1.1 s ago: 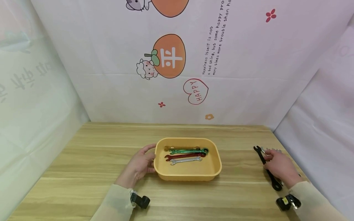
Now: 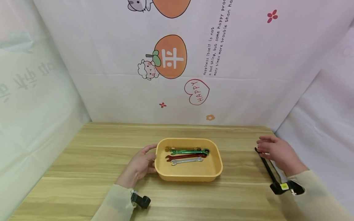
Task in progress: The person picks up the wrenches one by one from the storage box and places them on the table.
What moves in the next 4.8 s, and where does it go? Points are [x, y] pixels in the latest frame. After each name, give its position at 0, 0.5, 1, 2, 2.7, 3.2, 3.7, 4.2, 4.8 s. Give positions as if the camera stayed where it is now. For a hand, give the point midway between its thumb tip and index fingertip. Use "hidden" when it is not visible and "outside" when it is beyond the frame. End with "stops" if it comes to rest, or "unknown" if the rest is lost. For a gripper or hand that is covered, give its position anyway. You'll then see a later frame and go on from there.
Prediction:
right hand: [261, 140] [235, 129] [203, 136] [187, 153] [191, 157] [190, 159] [188, 162] [187, 163] [190, 161]

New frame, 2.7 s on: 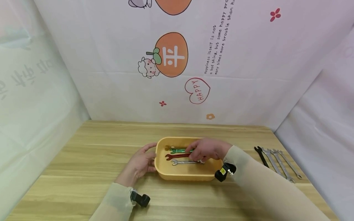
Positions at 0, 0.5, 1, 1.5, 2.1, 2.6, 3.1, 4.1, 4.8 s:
silver open-end wrench: [188, 162] [187, 162] [187, 163] [187, 163] [188, 163] [189, 163] [191, 161] [232, 147] [256, 159]
right hand: [191, 157] [190, 159] [188, 161] [187, 162] [190, 161] [190, 161] [191, 158] [231, 140] [256, 151]

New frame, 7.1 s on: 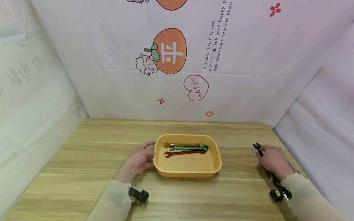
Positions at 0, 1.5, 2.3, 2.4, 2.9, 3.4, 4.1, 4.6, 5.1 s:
right hand: [267, 155] [223, 119] [188, 136] [187, 138] [186, 143] [185, 145] [185, 149] [188, 152] [188, 154]

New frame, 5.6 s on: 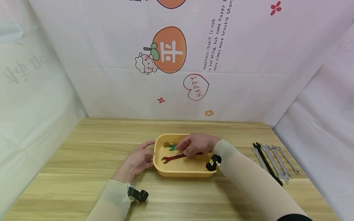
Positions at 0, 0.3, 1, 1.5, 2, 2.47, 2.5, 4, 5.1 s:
red wrench: [183, 155] [183, 155] [183, 157] [183, 155] [183, 155] [185, 152] [185, 152] [232, 136] [251, 162]
right hand: [184, 152] [185, 153] [184, 155] [183, 154] [184, 155] [185, 152] [185, 152] [231, 130] [251, 156]

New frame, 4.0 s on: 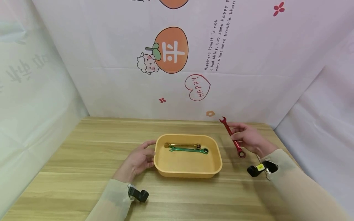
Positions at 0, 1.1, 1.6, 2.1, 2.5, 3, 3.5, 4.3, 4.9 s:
red wrench: [233, 137] [251, 164] [255, 165] [256, 166] [259, 166] [259, 167] [253, 161] stops
right hand: [232, 131] [252, 157] [255, 159] [258, 159] [261, 160] [261, 159] [254, 148] [234, 125] [197, 128]

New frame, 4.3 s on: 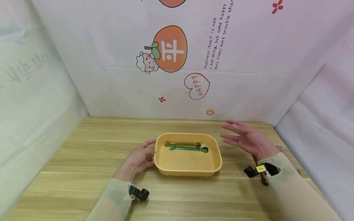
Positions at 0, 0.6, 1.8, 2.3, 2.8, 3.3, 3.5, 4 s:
right hand: [233, 123] [197, 127] [187, 141] [187, 144] stops

